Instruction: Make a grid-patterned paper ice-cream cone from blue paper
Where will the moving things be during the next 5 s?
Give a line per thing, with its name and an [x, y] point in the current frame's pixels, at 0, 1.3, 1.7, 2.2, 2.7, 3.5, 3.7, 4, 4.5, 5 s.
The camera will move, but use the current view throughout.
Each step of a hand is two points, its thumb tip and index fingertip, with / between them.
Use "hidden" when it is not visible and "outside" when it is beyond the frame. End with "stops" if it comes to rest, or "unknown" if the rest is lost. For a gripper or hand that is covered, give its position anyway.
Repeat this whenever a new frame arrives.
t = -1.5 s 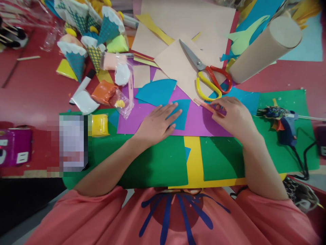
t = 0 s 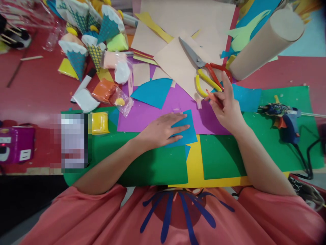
orange marker pen: [215, 99] [214, 115] [212, 114] [212, 116] [213, 117] [210, 113] [210, 114] [211, 116] [213, 118] [211, 115]
blue paper sector with orange lines: [181, 130] [178, 132] [179, 131] [179, 131] [179, 131] [178, 124] [179, 124] [179, 124] [179, 124] [175, 117]
left hand: [181, 136]/[189, 126] [182, 139]/[190, 129] [182, 139]/[191, 129] [183, 138]/[190, 129] [183, 138]/[188, 123] [181, 132]/[185, 114] [181, 132]/[185, 115] [181, 132]/[186, 114] [181, 132]/[185, 114] [179, 125]/[182, 112]
right hand: [212, 101]/[211, 79] [198, 112]/[199, 112] [197, 112]/[198, 115] [196, 114]/[198, 117] [196, 117]/[198, 121] [195, 112]/[194, 112] [195, 113]/[194, 114] [196, 114]/[195, 117] [196, 118]/[199, 122] [197, 112]/[197, 117]

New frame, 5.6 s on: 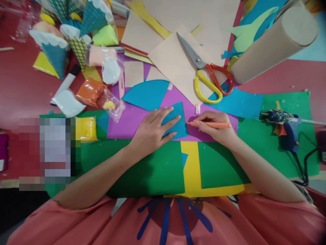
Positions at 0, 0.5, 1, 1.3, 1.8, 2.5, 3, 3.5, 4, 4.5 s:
orange marker pen: [209, 125] [211, 127] [211, 129] [211, 129] [211, 126] [214, 117] [213, 119] stops
blue paper sector with orange lines: [172, 122] [172, 123] [171, 123] [171, 123] [171, 123] [177, 135] stops
left hand: [176, 133]/[180, 117] [176, 133]/[180, 117] [176, 133]/[179, 117] [177, 133]/[179, 117] [176, 134]/[180, 117] [179, 144]/[185, 130] [179, 144]/[187, 132] [180, 144]/[188, 131] [179, 144]/[189, 131] [180, 144]/[187, 129]
right hand: [193, 122]/[193, 125] [194, 126]/[197, 131] [194, 131]/[197, 136] [195, 130]/[197, 136] [194, 126]/[195, 131] [200, 117]/[198, 114] [200, 115]/[198, 119] [199, 116]/[196, 118] [198, 115]/[196, 118] [198, 117]/[197, 121]

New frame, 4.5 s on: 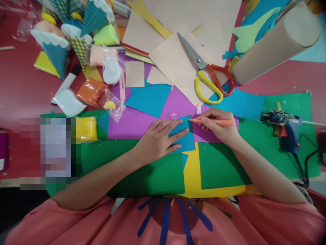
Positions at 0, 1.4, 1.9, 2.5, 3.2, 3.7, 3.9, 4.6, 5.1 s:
orange marker pen: [212, 122] [210, 120] [212, 125] [213, 121] [212, 121] [213, 122] [214, 123] [214, 126] [215, 128]
blue paper sector with orange lines: [179, 135] [178, 126] [178, 126] [178, 122] stops
left hand: [181, 144]/[187, 129] [178, 136]/[184, 116] [179, 136]/[183, 116] [179, 139]/[183, 124] stops
right hand: [198, 117]/[198, 122] [197, 118]/[194, 119] [197, 121]/[198, 127] [199, 116]/[197, 120] [199, 116]/[198, 121] [200, 117]/[200, 123] [200, 119]/[201, 126] [202, 123]/[201, 131] [203, 126]/[204, 133]

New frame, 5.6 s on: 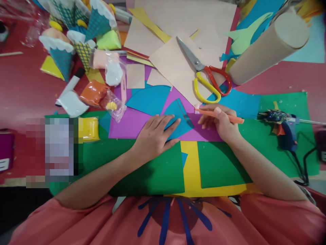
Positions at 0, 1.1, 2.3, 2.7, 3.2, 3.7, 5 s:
orange marker pen: [220, 116] [213, 118] [213, 118] [216, 119] [213, 118] [214, 122] [212, 125]
blue paper sector with orange lines: [176, 122] [183, 135] [183, 135] [183, 135] [182, 129] [182, 129] [180, 124]
left hand: [178, 139]/[179, 120] [181, 147]/[186, 135] [181, 147]/[186, 135] [181, 147]/[187, 134] [180, 144]/[186, 128] [180, 143]/[186, 128] [178, 139]/[184, 122]
right hand: [211, 108]/[199, 113] [201, 114]/[202, 120] [201, 114]/[202, 121] [204, 115]/[206, 122] [201, 114]/[202, 121] [202, 117]/[206, 125] [199, 121]/[205, 130]

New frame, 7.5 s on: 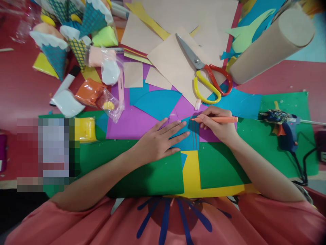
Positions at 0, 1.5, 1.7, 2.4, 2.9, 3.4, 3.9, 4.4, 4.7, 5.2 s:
orange marker pen: [215, 119] [214, 121] [214, 122] [216, 117] [213, 120] [212, 122] [218, 118] [213, 124] stops
blue paper sector with orange lines: [184, 133] [185, 130] [185, 130] [184, 128] [183, 126] [183, 126] [183, 126] [181, 122] stops
left hand: [180, 148]/[190, 133] [180, 145]/[189, 130] [180, 145]/[188, 129] [179, 144]/[185, 130] [178, 142]/[184, 128] [178, 141]/[183, 128] [179, 141]/[183, 126] [180, 141]/[183, 122] stops
right hand: [197, 115]/[199, 121] [197, 117]/[199, 124] [196, 118]/[200, 126] [200, 113]/[198, 114] [199, 116]/[199, 120] [197, 117]/[199, 124] [204, 113]/[205, 121] [194, 121]/[195, 124] [193, 123]/[194, 125] [193, 126]/[197, 131]

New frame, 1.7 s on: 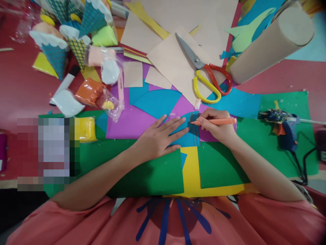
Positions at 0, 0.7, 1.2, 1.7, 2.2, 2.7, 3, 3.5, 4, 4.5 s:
blue paper sector with orange lines: [185, 130] [184, 128] [183, 126] [182, 126] [183, 125] [181, 122] stops
left hand: [180, 145]/[188, 129] [179, 143]/[185, 129] [178, 142]/[184, 127] [178, 141]/[183, 127] [179, 140]/[183, 126] [180, 141]/[183, 122] stops
right hand: [196, 118]/[200, 125] [200, 113]/[198, 114] [199, 115]/[199, 120] [196, 117]/[199, 123] [203, 112]/[205, 121] [193, 121]/[195, 124] [193, 122]/[194, 125] [193, 126]/[197, 131] [196, 122]/[197, 129] [194, 125]/[199, 134]

